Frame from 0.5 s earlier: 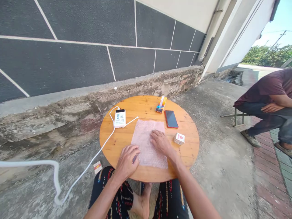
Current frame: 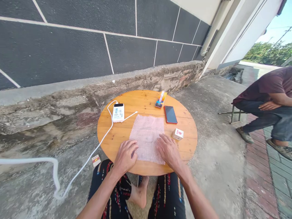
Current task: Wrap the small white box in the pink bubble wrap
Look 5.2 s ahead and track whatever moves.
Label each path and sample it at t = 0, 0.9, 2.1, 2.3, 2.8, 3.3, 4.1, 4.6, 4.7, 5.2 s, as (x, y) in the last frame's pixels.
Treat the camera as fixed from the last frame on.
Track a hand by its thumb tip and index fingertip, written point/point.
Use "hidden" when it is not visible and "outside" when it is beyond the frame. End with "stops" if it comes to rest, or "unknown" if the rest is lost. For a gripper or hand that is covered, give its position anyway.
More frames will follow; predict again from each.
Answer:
small white box with red logo: (178, 134) (178, 134) (178, 134) (178, 134) (150, 135) (147, 136) stops
left hand: (134, 152)/(139, 148) (132, 151)/(137, 148) (131, 149)/(134, 149) (130, 149)/(134, 148) (135, 150)/(138, 143) (134, 151)/(137, 144) (135, 150)/(137, 144) (132, 150)/(135, 145) (133, 153)/(137, 146) (141, 144)/(143, 145)
right hand: (158, 146)/(155, 140) (177, 158)/(173, 153) (181, 145)/(188, 135) (177, 138)/(180, 129) (149, 139)/(151, 129) (147, 141)/(147, 131) (147, 141)/(148, 130) (157, 162)/(153, 160) (157, 159)/(153, 160) (163, 140)/(161, 142)

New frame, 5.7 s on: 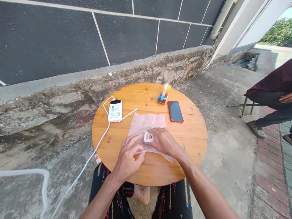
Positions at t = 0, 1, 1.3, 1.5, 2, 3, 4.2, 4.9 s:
small white box with red logo: (149, 138) (150, 141) (150, 144) (150, 144) (149, 144) (150, 143) stops
left hand: (140, 151)/(142, 153) (148, 139)/(147, 140) (148, 142)/(147, 142) (147, 143)/(148, 143) (140, 155)/(143, 158) (146, 140)/(146, 141) (136, 139)/(137, 133) (134, 144)/(132, 145)
right hand: (151, 142)/(146, 132) (165, 141)/(164, 136) (166, 144)/(165, 139) (171, 135)/(170, 131) (153, 149)/(148, 138) (165, 143)/(164, 134) (152, 144)/(147, 144) (152, 145)/(147, 145)

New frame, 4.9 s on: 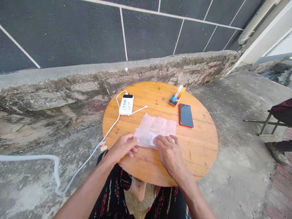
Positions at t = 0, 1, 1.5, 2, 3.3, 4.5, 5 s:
pink bubble wrap sheet: (156, 131) (158, 130) (161, 129) (161, 129) (164, 129) (163, 131) (164, 135)
left hand: (142, 139)/(139, 140) (150, 138)/(150, 134) (153, 138)/(154, 137) (155, 138)/(153, 139) (152, 136)/(152, 137) (155, 143)/(158, 147) (157, 143)/(159, 146)
right hand: (159, 144)/(154, 143) (158, 143)/(151, 142) (158, 144)/(152, 142) (158, 145)/(155, 136) (157, 146)/(154, 143) (161, 148)/(158, 135) (175, 148)/(175, 139)

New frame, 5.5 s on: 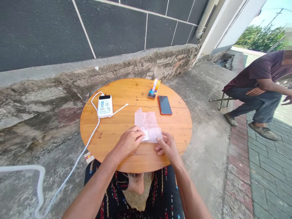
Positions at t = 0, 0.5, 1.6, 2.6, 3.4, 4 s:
pink bubble wrap sheet: (147, 127) (146, 125) (141, 123) (141, 124) (142, 125) (144, 124)
left hand: (142, 136)/(146, 139) (142, 136)/(145, 139) (142, 136)/(145, 139) (140, 139)/(145, 140) (142, 137)/(143, 133) (142, 136)/(146, 134)
right hand: (157, 137)/(160, 133) (153, 135)/(156, 127) (147, 134)/(146, 124) (147, 137)/(146, 128) (150, 139)/(146, 126) (152, 123)/(150, 125)

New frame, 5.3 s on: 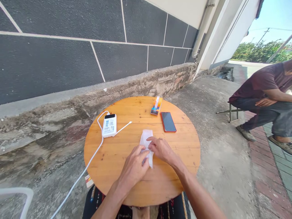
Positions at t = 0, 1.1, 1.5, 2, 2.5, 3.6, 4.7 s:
small white box with red logo: hidden (147, 170) (146, 166) (145, 164) (145, 163) (145, 167) (145, 162)
pink bubble wrap sheet: (146, 145) (146, 155) (145, 155) (146, 154) (145, 154) stops
left hand: (145, 158)/(151, 155) (144, 161)/(150, 163) (142, 154)/(143, 160) (143, 151)/(141, 158) (142, 149)/(139, 156) (139, 152)/(139, 157) (138, 153)/(137, 157)
right hand: (152, 146)/(146, 141) (149, 170)/(146, 163) (146, 163)/(151, 164) (144, 171)/(147, 158) (146, 171)/(147, 159) (145, 174)/(145, 161) (145, 170)/(144, 160)

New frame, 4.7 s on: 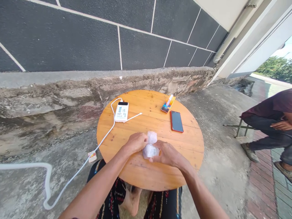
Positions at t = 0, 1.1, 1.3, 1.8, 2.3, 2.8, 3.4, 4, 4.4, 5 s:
small white box with red logo: (151, 152) (152, 146) (150, 153) stops
pink bubble wrap sheet: (151, 146) (152, 143) (150, 150) (150, 150) (149, 150) (149, 150) stops
left hand: (146, 143)/(145, 146) (151, 138)/(150, 146) (148, 146)/(148, 142) (148, 152)/(148, 147) stops
right hand: (151, 159)/(150, 150) (154, 143)/(153, 142) (152, 150)/(150, 148) (159, 145)/(155, 143) (154, 136)/(148, 134) (152, 138)/(150, 139) (155, 135)/(152, 133) (154, 144)/(153, 145) (154, 145)/(154, 148) (152, 141)/(150, 143)

